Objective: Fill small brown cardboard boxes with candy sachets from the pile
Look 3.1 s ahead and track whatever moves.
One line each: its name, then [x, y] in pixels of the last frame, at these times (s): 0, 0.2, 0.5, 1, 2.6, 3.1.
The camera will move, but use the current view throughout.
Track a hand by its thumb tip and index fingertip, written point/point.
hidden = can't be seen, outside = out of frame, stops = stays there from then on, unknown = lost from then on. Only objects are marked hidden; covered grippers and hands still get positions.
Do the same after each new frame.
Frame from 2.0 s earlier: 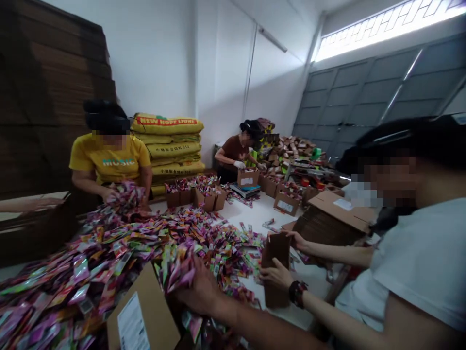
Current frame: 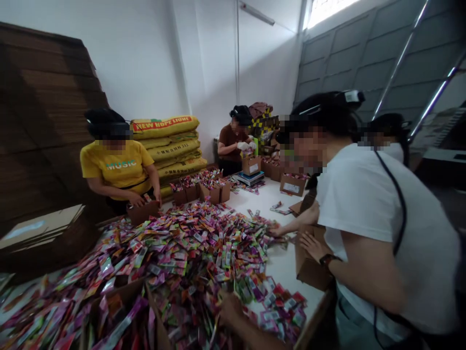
small brown cardboard box with white label: hidden hidden hidden [140, 346] [146, 341] [156, 345]

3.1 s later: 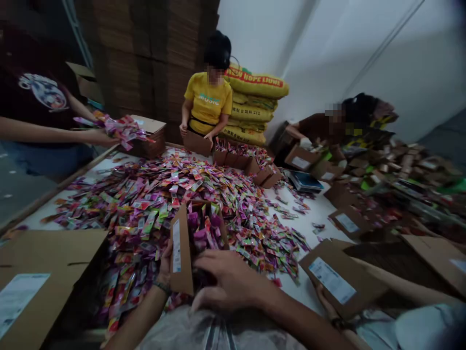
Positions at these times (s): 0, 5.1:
small brown cardboard box with white label: [197, 245] [291, 197]
left hand: [175, 245]/[181, 242] [275, 199]/[277, 198]
right hand: [194, 291]/[195, 265] [314, 204]/[309, 201]

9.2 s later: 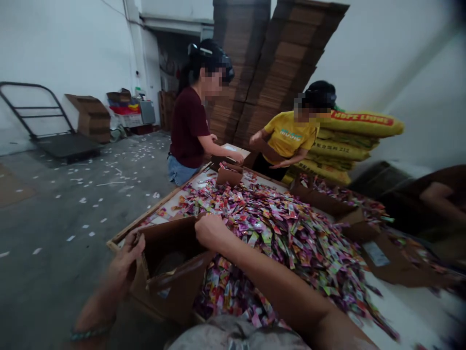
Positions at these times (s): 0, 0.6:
right hand: [196, 232]/[199, 234] [179, 242]/[187, 212]

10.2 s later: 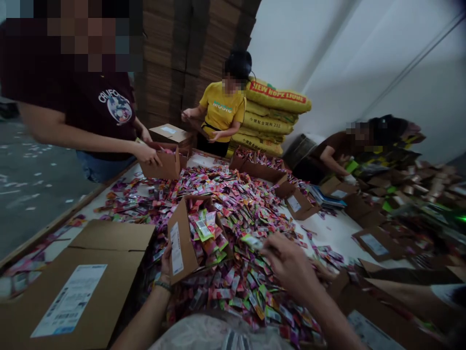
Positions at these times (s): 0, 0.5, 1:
small brown cardboard box with white label: [193, 236] [210, 233] [264, 223]
green and white candy sachet: [253, 242] [228, 225] hidden
left hand: [175, 246]/[182, 236] [191, 246]/[187, 235] [245, 227]/[243, 224]
right hand: [262, 246]/[263, 252] [212, 255]/[215, 236] [284, 228]/[281, 222]

